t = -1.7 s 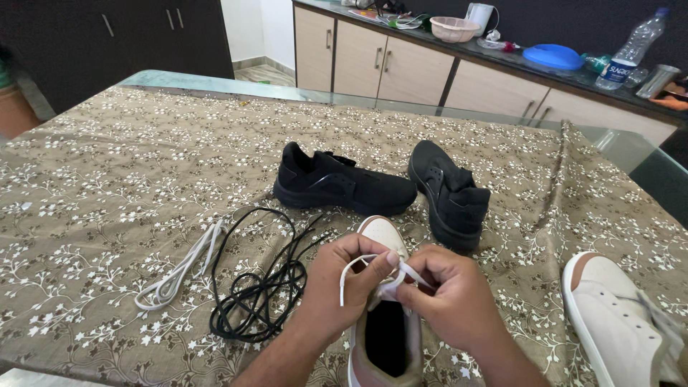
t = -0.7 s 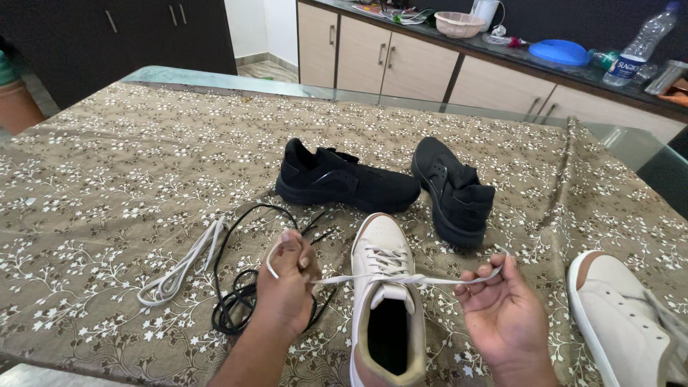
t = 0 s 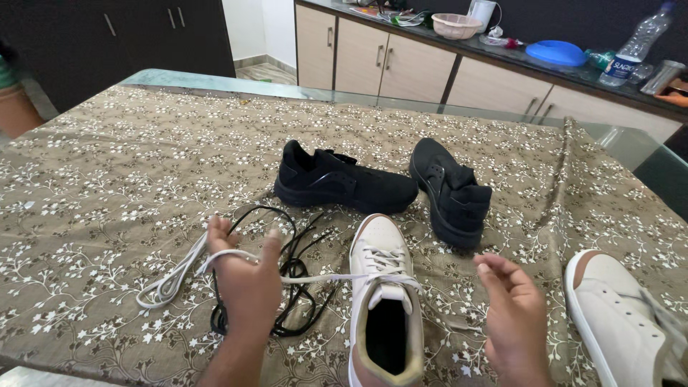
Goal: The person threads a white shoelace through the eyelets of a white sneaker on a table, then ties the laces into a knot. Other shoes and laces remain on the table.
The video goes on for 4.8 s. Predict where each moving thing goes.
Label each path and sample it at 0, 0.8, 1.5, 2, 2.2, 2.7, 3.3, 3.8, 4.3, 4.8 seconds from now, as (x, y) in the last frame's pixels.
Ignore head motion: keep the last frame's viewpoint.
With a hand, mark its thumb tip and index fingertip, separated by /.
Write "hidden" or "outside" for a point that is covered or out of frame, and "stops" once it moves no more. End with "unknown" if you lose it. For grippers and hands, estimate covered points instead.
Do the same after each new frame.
white shoelace: (383, 274) (387, 275) (387, 274) (394, 271) (392, 270) (392, 259) (407, 263) (400, 255) (401, 250) (393, 253)
left hand: (274, 235)/(212, 219) (362, 284)/(364, 271) (337, 271)/(331, 291) (302, 220)/(320, 223) (311, 220)/(330, 221) (373, 230)/(385, 228) (404, 264)/(403, 260) (398, 256)/(401, 245) (402, 258)/(395, 254) (400, 253)/(387, 249)
right hand: (484, 270)/(485, 259) (427, 298)/(421, 291) (444, 295)/(439, 310) (492, 255)/(463, 270) (488, 248)/(463, 265) (468, 230)/(444, 249) (420, 247)/(417, 240) (405, 263)/(399, 254) (405, 243)/(403, 240) (403, 245)/(391, 248)

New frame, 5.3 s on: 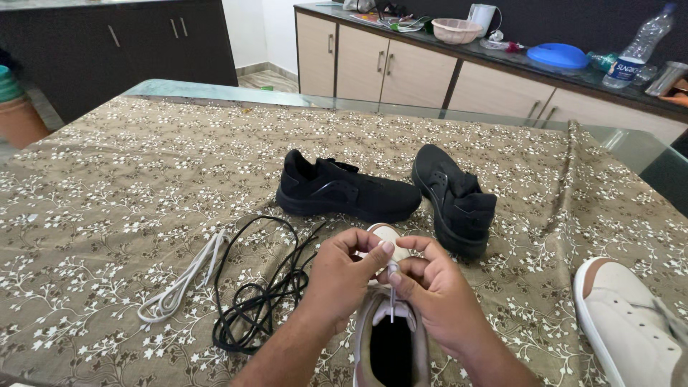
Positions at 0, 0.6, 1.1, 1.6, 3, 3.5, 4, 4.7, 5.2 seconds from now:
white sneaker with brown trim: (391, 311) (391, 311) (391, 311) (391, 311) (391, 311) (389, 306) (388, 305) (396, 304) (411, 293)
white shoelace: (391, 275) (395, 275) (395, 273) (388, 278) (388, 286) (388, 286) (388, 286) (394, 285) (406, 277)
left hand: (387, 247)/(385, 253) (386, 250)/(380, 257) (383, 257)/(380, 266) (347, 259)/(352, 266) (338, 242)/(328, 219) (383, 255)/(374, 230) (367, 250)/(376, 233) (406, 302)/(358, 253) (420, 331)/(376, 225)
right hand: (394, 274)/(393, 251) (393, 282)/(393, 264) (403, 275)/(400, 267) (447, 279)/(436, 274) (460, 267)/(448, 245) (397, 259)/(387, 246) (403, 264)/(394, 252) (422, 263)/(409, 252) (446, 257)/(434, 233)

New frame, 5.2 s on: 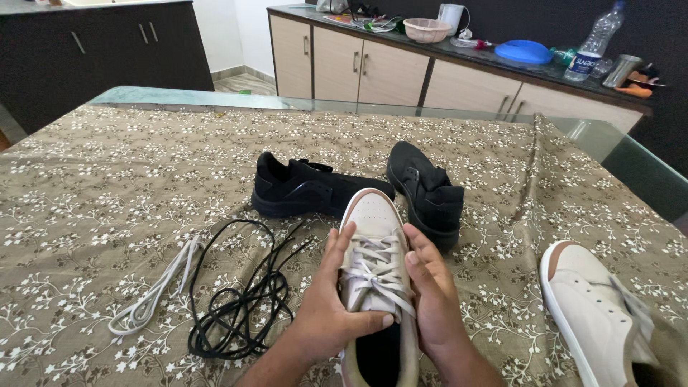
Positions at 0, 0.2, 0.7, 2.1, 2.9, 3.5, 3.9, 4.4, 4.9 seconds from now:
white sneaker with brown trim: (376, 286) (363, 275) (352, 234) (487, 210) stops
white sneaker without laces: (603, 317) (603, 317) (603, 317) (603, 317) (603, 317) (614, 326) (615, 272) (372, 282) (360, 291)
white shoelace: (375, 272) (358, 254) (350, 216) (483, 184) stops
left hand: (389, 323)/(345, 223) (372, 293)/(317, 220) (341, 257)/(284, 193) (347, 262)/(337, 250) (351, 269)/(343, 258) (352, 270)/(344, 260) (351, 262)/(342, 255) (330, 250)/(320, 216) (327, 242)/(319, 225)
right hand: (413, 250)/(403, 228) (408, 258)/(402, 227) (404, 300)/(390, 255) (534, 234)/(532, 236) (613, 285)/(646, 271) (643, 319)/(644, 313) (654, 289)/(651, 280) (405, 268)/(404, 259) (404, 217)/(387, 227)

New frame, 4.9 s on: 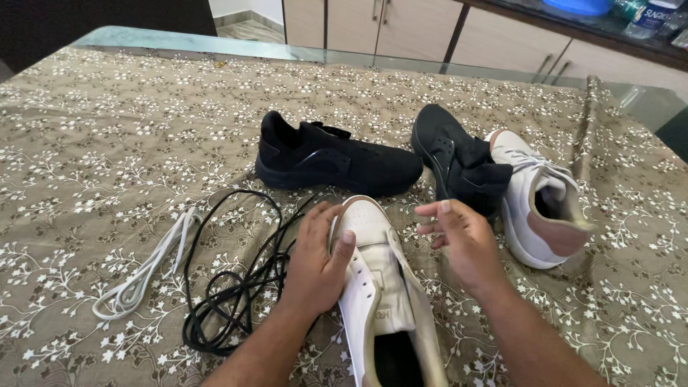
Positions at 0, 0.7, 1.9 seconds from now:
left hand: (348, 234)/(337, 209) (366, 269)/(380, 248) (251, 223)/(230, 195)
right hand: (443, 206)/(419, 215) (409, 227)/(406, 215) (417, 225)/(408, 225)

